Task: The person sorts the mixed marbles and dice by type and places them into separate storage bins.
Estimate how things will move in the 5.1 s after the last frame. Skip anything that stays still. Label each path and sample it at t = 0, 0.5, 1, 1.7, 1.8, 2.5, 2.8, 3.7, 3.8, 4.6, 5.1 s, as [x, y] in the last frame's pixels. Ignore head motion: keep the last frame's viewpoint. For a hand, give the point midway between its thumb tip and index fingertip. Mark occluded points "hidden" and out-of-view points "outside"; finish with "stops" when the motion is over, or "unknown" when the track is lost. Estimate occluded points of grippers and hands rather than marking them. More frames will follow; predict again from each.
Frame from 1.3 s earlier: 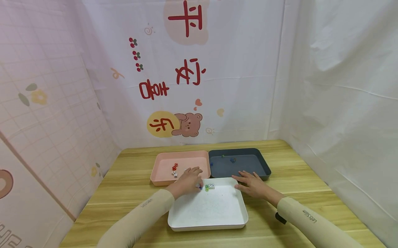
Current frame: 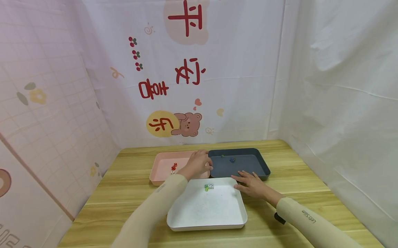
left hand: [212, 169] [216, 167] [219, 167] [216, 163] [215, 163] [207, 168] [207, 175] [207, 191] [207, 191] [207, 194] [207, 190]

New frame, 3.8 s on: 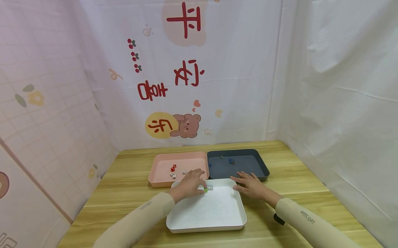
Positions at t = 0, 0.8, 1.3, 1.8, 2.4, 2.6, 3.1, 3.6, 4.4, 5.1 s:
yellow-green marble: [206, 191] [205, 192] [205, 189] [208, 176] hidden hidden hidden [219, 159] stops
left hand: [206, 193] [206, 195] [206, 191] [208, 180] [215, 171] [217, 167] [223, 166] [223, 160] [217, 163] [208, 174]

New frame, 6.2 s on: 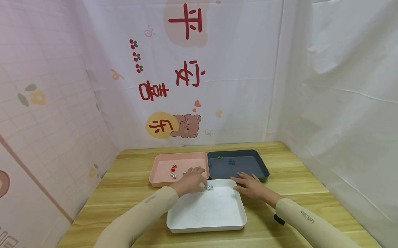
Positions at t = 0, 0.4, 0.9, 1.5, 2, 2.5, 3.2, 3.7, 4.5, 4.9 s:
teal glass marble: [205, 188] [205, 188] [204, 186] hidden hidden hidden [230, 163] stops
left hand: [206, 191] [206, 192] [205, 191] [213, 176] [218, 169] [221, 166] [223, 160] [213, 163] [186, 167] [174, 176]

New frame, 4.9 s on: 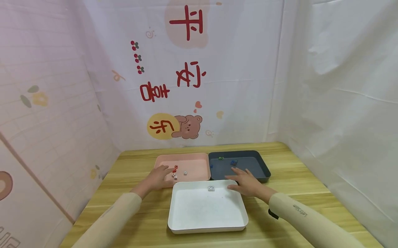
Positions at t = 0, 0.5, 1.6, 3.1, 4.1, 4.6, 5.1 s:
white die: [210, 189] [210, 189] [210, 188] [206, 174] [195, 172] [191, 176] [191, 176]
left hand: [175, 177] [176, 190] unknown
right hand: [227, 184] [221, 187] [214, 193] [206, 179] [195, 174] [198, 168] [203, 171]

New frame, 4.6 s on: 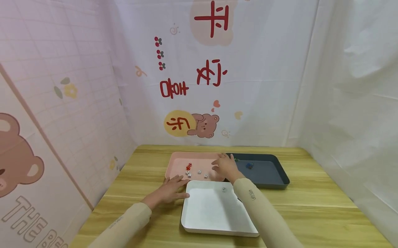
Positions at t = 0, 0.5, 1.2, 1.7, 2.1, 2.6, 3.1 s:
white die: [224, 189] [224, 189] [224, 189] [225, 193] [225, 192] [225, 188] [220, 178]
right hand: [213, 168] [218, 171] [227, 190] [225, 195] [225, 196] [225, 191] [221, 182]

